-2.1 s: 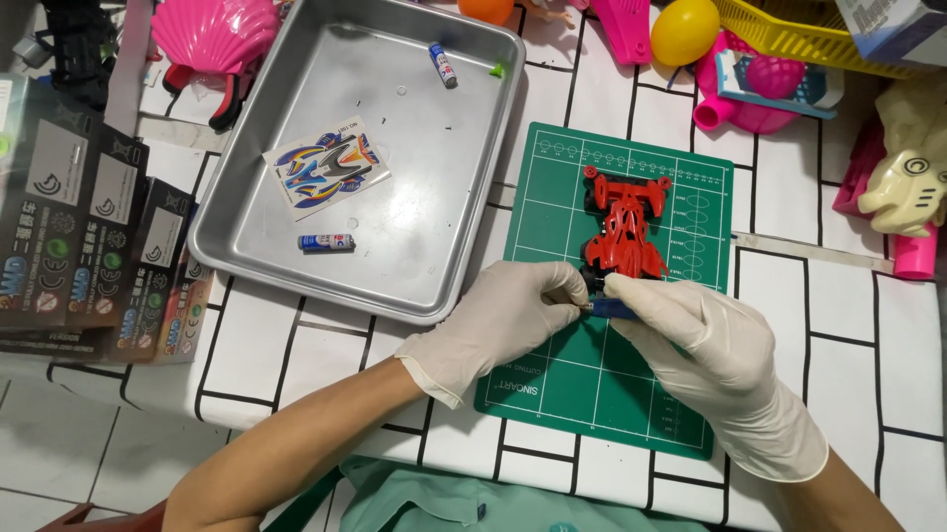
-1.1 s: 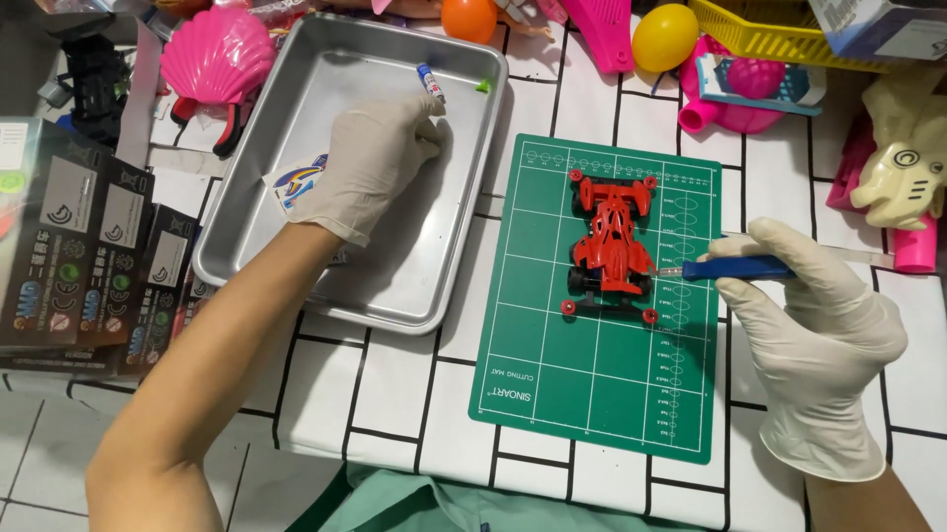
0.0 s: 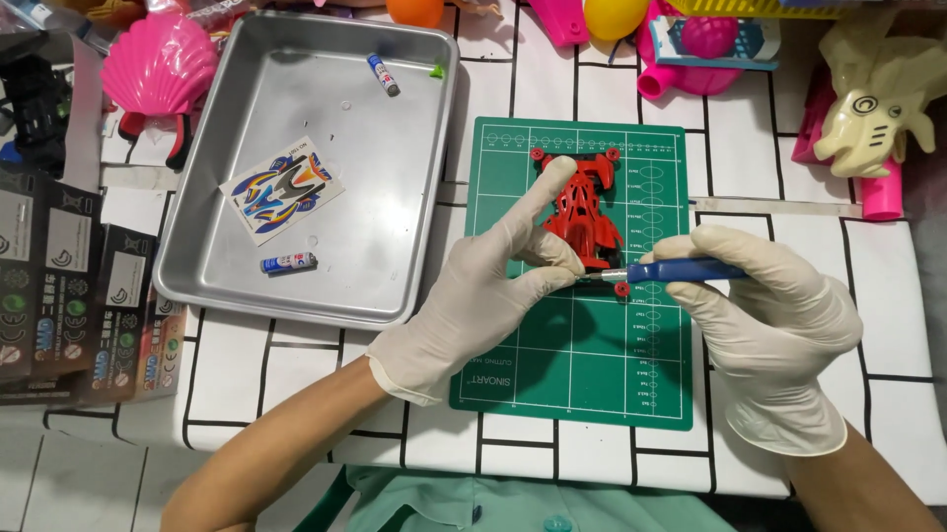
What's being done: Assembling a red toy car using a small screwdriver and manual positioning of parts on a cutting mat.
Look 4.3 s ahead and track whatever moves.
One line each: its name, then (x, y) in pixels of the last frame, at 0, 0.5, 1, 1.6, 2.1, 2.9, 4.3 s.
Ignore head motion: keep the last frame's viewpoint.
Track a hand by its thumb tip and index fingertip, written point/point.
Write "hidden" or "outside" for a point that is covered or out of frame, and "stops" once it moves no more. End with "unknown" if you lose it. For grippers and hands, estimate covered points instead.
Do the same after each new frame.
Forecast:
blue-handled screwdriver: (666, 272) (656, 285) (641, 307) (660, 297) (665, 273) (652, 273) (647, 272)
tiny metal screw: (583, 276) (587, 285) (593, 297) (585, 291) (624, 288) stops
left hand: (574, 274)/(560, 166) (576, 283)/(574, 181) (585, 294)/(588, 192) (586, 293)/(591, 195) (594, 315)/(622, 230) (606, 288)/(624, 224) (605, 281)/(624, 219)
right hand: (666, 282)/(701, 233) (659, 298)/(658, 257) (639, 306)/(648, 277) (669, 292)/(671, 265) (672, 264)/(666, 229) (661, 266)/(651, 238) (662, 269)/(648, 239)

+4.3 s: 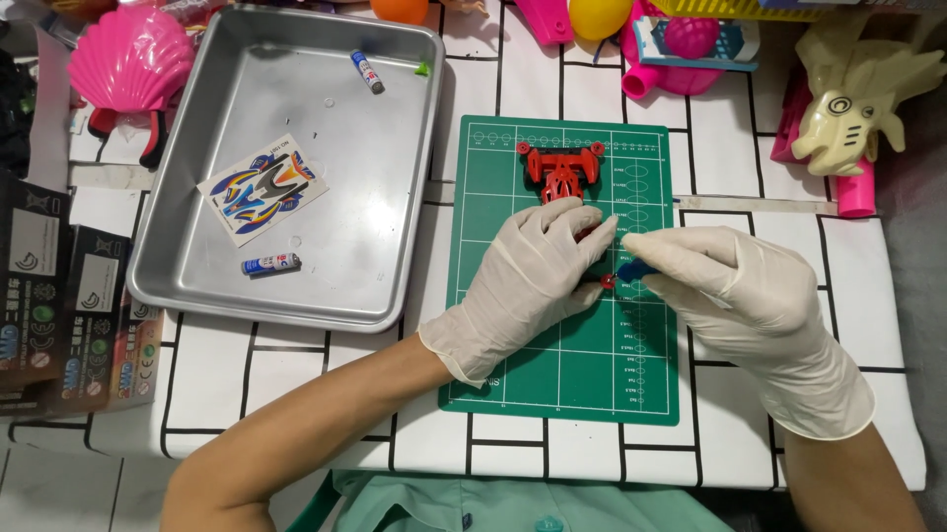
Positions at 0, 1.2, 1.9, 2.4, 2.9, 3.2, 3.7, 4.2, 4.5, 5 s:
blue-handled screwdriver: (635, 270) (641, 268) (645, 267) (642, 268) (643, 269) (685, 250) (721, 218) (726, 221) (733, 211) (666, 202)
left hand: (592, 279)/(611, 218) (593, 277)/(610, 217) (594, 276)/(610, 216) (594, 277)/(612, 216) (593, 276)/(613, 216) (590, 277)/(611, 214) (327, 107)/(317, 62) (304, 119)/(307, 94) (353, 119)/(370, 78) (534, 213)/(538, 145)
right hand: (649, 268)/(635, 238) (662, 270)/(648, 240) (658, 275)/(645, 234) (643, 273)/(639, 231) (637, 271)/(636, 228) (666, 250)/(690, 193) (712, 224)/(735, 196) (710, 224)/(732, 189) (720, 210)/(749, 182) (658, 202)/(674, 169)

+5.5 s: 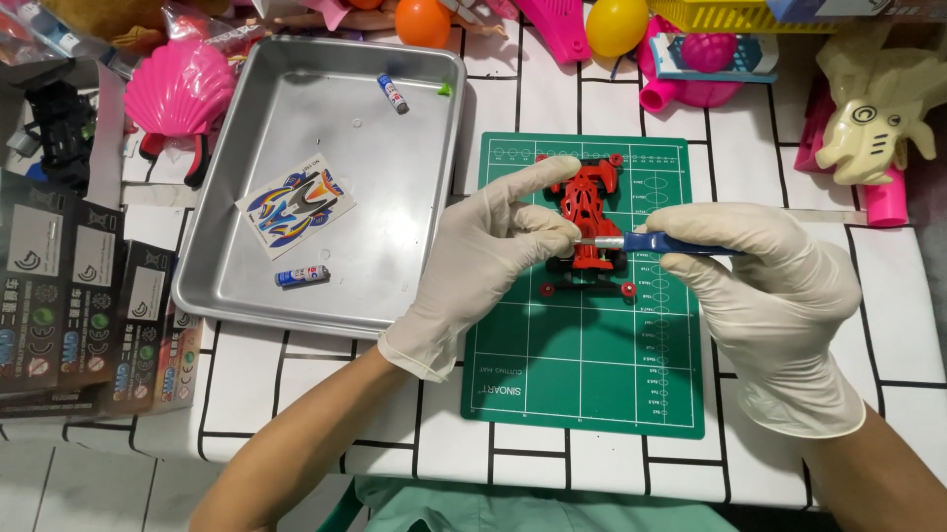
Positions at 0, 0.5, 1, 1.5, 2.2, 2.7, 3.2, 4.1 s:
blue-handled screwdriver: (658, 244) (655, 252) (661, 266) (651, 247) (665, 241) (662, 243) (704, 143) (643, 112)
tiny metal screw: (579, 241) (581, 244) (589, 257) (585, 246) (588, 241) (587, 242) (618, 171) (613, 154)
left hand: (570, 235)/(568, 162) (574, 234)/(573, 163) (582, 245)/(591, 186) (578, 240)/(590, 183) (574, 241)/(581, 182) (573, 242)/(580, 183) (552, 236)/(553, 182) (618, 319)/(600, 216)
right hand: (658, 252)/(672, 222) (656, 263)/(654, 236) (648, 280)/(652, 239) (639, 246)/(666, 198) (650, 241)/(689, 185) (652, 235)/(681, 192) (689, 143)/(748, 52) (636, 110)/(639, 60)

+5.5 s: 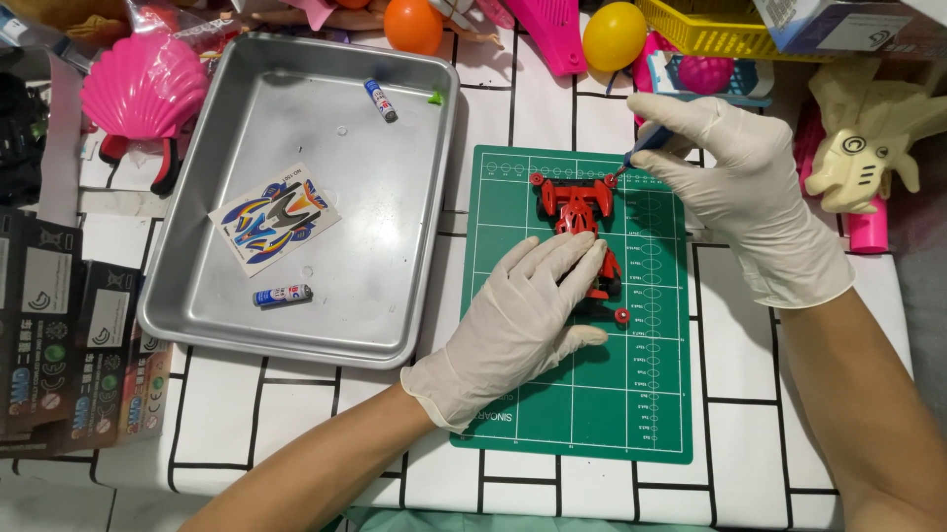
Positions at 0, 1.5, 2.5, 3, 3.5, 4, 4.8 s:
blue-handled screwdriver: (645, 145) (653, 140) (650, 143) (652, 143) (654, 144) (723, 169) (752, 212)
left hand: (614, 344)/(599, 244) (611, 343)/(599, 244) (610, 345)/(599, 245) (611, 344)/(600, 247) (614, 344)/(601, 245) (551, 270)/(550, 217) (288, 125)/(292, 109)
right hand: (630, 154)/(635, 102) (649, 144)/(657, 87) (648, 147)/(645, 83) (634, 151)/(647, 89) (634, 150)/(650, 94) (704, 170)/(722, 117) (743, 215)/(770, 164)

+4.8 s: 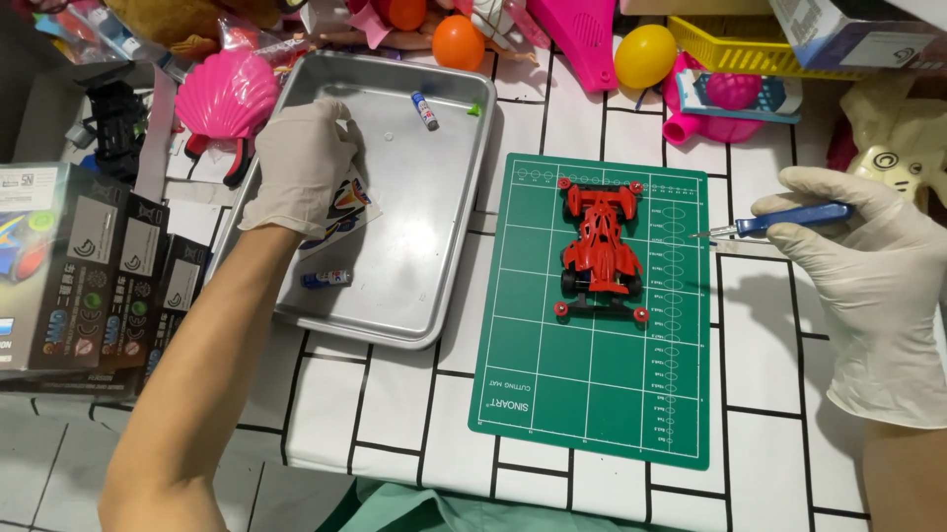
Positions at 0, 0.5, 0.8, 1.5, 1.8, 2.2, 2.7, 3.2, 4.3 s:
blue-handled screwdriver: (772, 223) (692, 227) (653, 255) (643, 258) (643, 265) (615, 271) (620, 271) (634, 262) (580, 137)
tiny metal screw: hidden (570, 250) (567, 263) (569, 266) (576, 267) (575, 272) (572, 266) (571, 262) (555, 177)
left hand: (339, 134)/(344, 119) (553, 247)/(553, 145) (552, 254)/(536, 159) (563, 260)/(546, 169) (567, 259)/(551, 173) (564, 261)/(556, 171) (562, 258)/(551, 170) (562, 258)/(551, 171) (613, 348)/(612, 247)
right hand: (763, 226)/(791, 176) (680, 242)/(705, 159) (633, 264)/(655, 211) (626, 267)/(640, 217) (616, 284)/(634, 235) (622, 281)/(620, 252) (618, 265)/(625, 222) (629, 254)/(643, 208) (583, 135)/(571, 91)

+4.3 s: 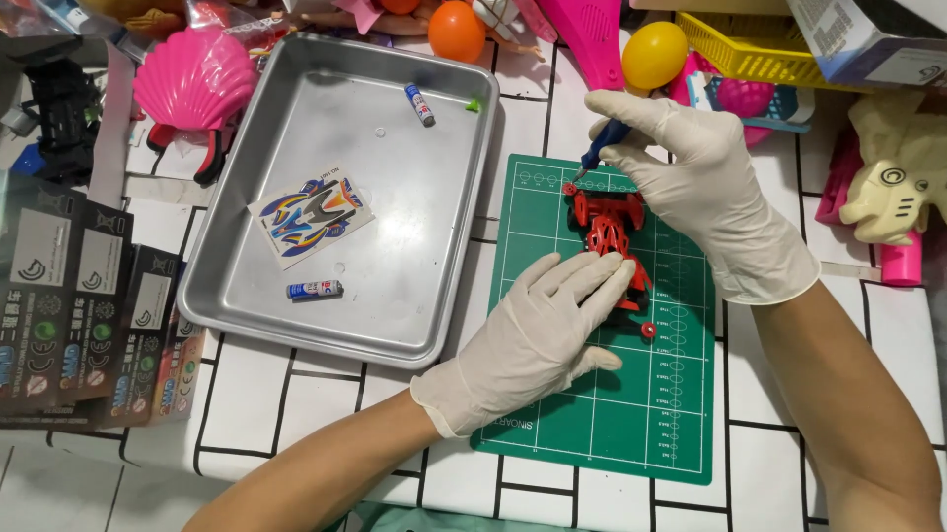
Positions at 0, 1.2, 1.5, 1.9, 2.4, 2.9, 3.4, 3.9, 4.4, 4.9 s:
blue-handled screwdriver: (599, 146) (591, 158) (585, 163) (583, 165) (578, 167) (590, 157) (577, 161) (584, 160) (589, 155) (595, 159)
right hand: (601, 144)/(593, 98) (608, 148)/(581, 115) (602, 145)/(570, 128) (601, 148)/(571, 121) (579, 159)/(553, 134) (589, 153)/(573, 118) (586, 161)/(554, 121) (581, 159)/(561, 122) (582, 166)/(570, 107) (586, 167)/(576, 118)

